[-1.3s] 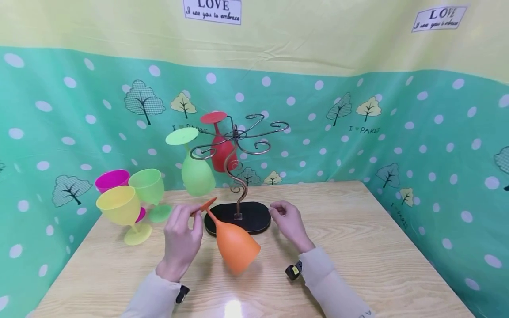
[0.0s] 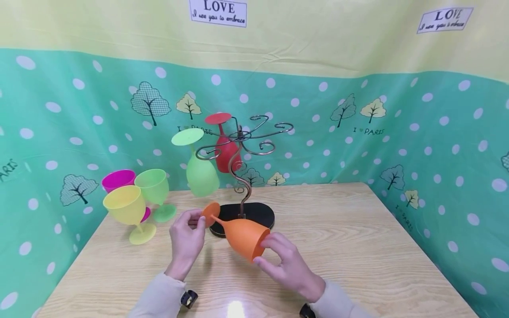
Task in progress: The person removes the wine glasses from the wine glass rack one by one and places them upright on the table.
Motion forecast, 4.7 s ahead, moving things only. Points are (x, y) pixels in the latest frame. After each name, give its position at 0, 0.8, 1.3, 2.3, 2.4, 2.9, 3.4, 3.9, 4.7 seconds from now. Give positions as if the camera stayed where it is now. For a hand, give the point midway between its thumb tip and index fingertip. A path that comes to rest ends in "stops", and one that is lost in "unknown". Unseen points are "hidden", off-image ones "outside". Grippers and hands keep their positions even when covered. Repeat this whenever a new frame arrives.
orange plastic wine glass: (242, 236) (251, 228) (264, 215) (307, 181) (310, 180) (326, 175) (339, 175) stops
left hand: (199, 216) (209, 223) (214, 224) (205, 226) stops
right hand: (253, 257) (255, 254) (268, 234) (308, 194) (311, 191) (326, 181) (339, 179) stops

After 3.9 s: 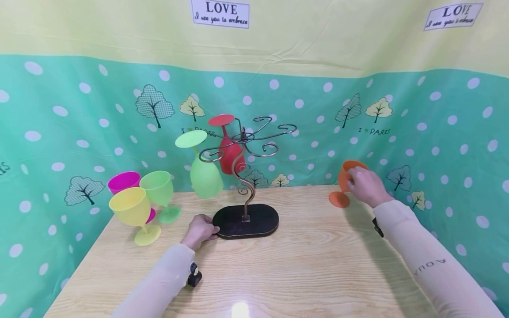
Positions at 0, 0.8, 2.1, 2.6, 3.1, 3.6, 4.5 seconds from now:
left hand: (211, 228) (212, 228) (211, 229) (212, 228) (211, 229) (200, 218) (174, 169)
right hand: (348, 181) (346, 177) (299, 203) (286, 214) (280, 217) (276, 218) (270, 219)

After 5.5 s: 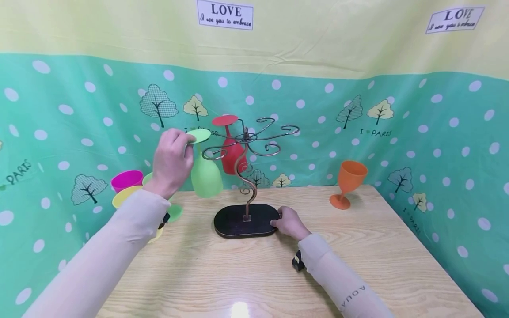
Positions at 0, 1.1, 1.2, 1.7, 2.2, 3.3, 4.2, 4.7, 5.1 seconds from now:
light green plastic wine glass: (205, 173) (210, 173) (212, 174) (207, 177) (197, 185) (207, 213) (225, 225) (231, 230) (233, 230)
left hand: (186, 141) (197, 131) (198, 133) (187, 135) (169, 145) (172, 181) (187, 205) (193, 212) (194, 214)
right hand: (272, 219) (272, 218) (273, 218) (273, 218) (272, 218) (273, 218) (261, 221) (252, 237) (251, 239)

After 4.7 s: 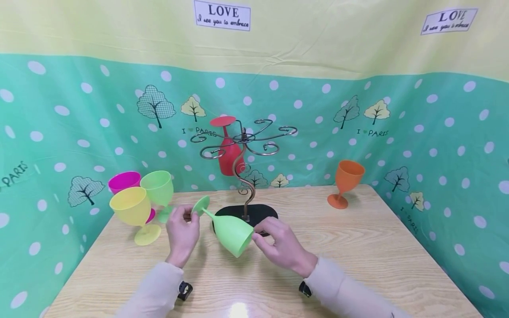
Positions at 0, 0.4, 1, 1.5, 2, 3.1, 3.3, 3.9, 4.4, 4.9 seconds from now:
light green plastic wine glass: (229, 231) (231, 230) (235, 228) (240, 228) (251, 220) (293, 194) (297, 189) (310, 180) (315, 178) (316, 179)
left hand: (191, 213) (193, 215) (197, 219) (201, 223) (213, 228) stops
right hand: (251, 237) (249, 239) (242, 253) (244, 250) unknown

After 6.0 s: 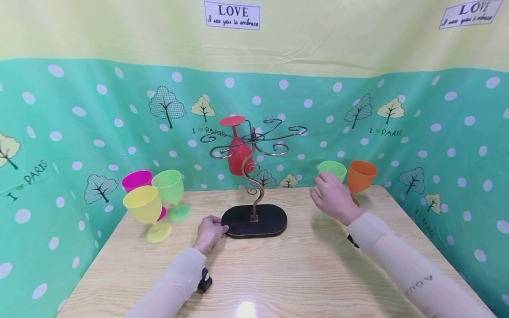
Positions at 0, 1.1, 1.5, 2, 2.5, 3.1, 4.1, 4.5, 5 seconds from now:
red plastic wine glass: (239, 154) (239, 154) (239, 154) (239, 154) (239, 154) (239, 154) (222, 159) (217, 158) (220, 155)
left hand: (221, 226) (218, 220) (209, 188) (199, 145) (197, 114) (207, 111) (202, 116) (202, 122) (202, 115)
right hand: (311, 187) (284, 211) (283, 215) (281, 218) stops

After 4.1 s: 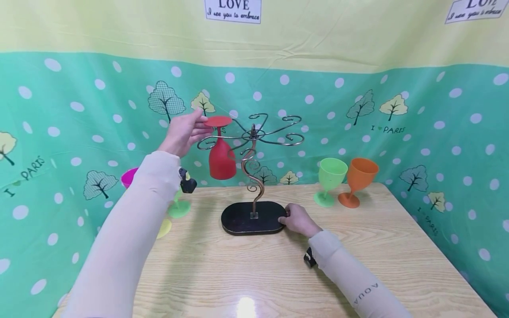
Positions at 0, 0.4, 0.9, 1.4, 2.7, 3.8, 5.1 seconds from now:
red plastic wine glass: (222, 156) (217, 155) (220, 152) (227, 148) (218, 164) (211, 202) (254, 225)
left hand: (201, 112) (202, 118) (201, 112) (209, 108) (194, 122) (181, 167) (210, 212)
right hand: (280, 217) (280, 216) (279, 216) (280, 217) (280, 217) (281, 217) (271, 226)

